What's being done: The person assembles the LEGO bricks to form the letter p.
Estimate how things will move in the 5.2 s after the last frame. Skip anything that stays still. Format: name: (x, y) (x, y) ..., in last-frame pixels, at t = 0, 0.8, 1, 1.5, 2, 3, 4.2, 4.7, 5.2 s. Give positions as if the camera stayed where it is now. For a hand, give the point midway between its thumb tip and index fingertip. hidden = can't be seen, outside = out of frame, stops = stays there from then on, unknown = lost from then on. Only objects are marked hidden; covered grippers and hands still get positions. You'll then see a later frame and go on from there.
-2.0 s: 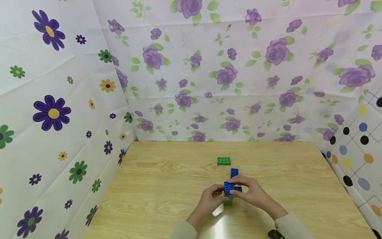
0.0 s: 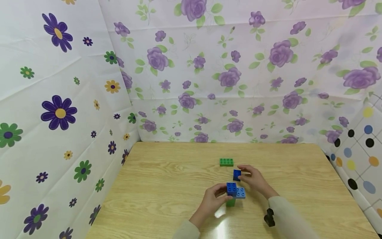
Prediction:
dark blue square LEGO brick: (237, 175) (238, 175) (239, 175) (242, 172) (244, 173) (247, 184) (245, 189) stops
right hand: (235, 170) (236, 172) (237, 171) (238, 169) (240, 169) (244, 180) (241, 186) (242, 186) (241, 182)

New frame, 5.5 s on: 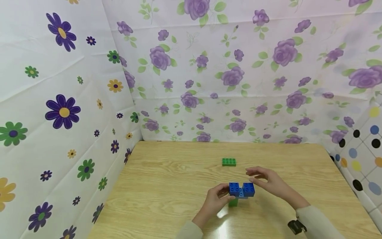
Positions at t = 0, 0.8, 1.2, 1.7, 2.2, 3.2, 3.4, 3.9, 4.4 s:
flat green rectangular LEGO brick: (229, 162) (229, 162) (229, 162) (229, 162) (229, 162) (232, 162) (233, 161) (237, 159) (237, 160)
right hand: (244, 172) (238, 160) (234, 157) (229, 158) (228, 161) (231, 161) (232, 160) (235, 158) (236, 160)

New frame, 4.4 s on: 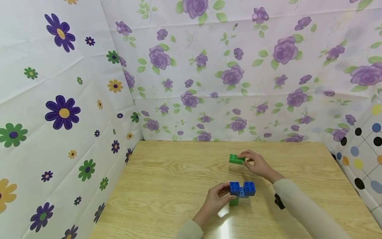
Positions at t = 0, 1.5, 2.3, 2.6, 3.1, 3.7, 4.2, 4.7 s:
flat green rectangular LEGO brick: (237, 159) (240, 176) (241, 183) stops
right hand: (236, 159) (241, 175) (241, 182) (240, 183) stops

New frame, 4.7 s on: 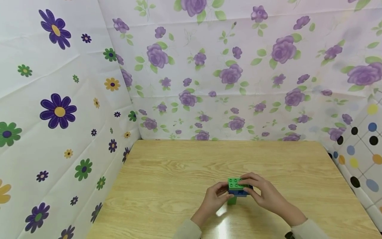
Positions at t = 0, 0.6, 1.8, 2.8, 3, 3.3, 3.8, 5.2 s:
green and blue LEGO assembly: (233, 195) (233, 195) (231, 192) (228, 187) (228, 187) (227, 189) stops
dark blue square LEGO brick: (249, 189) (249, 188) (245, 185) (239, 177) (239, 177) (238, 178) (236, 179) (235, 180)
flat green rectangular LEGO brick: (239, 184) (238, 184) (235, 177) (230, 168) (230, 167) (229, 169) (228, 170) (228, 172)
left hand: (229, 187) (230, 187) (224, 180) (219, 174) (219, 174) (219, 175) (218, 176) (218, 179)
right hand: (237, 185) (245, 181) (244, 179) (240, 170) (239, 170) (238, 172) (236, 173) (234, 177)

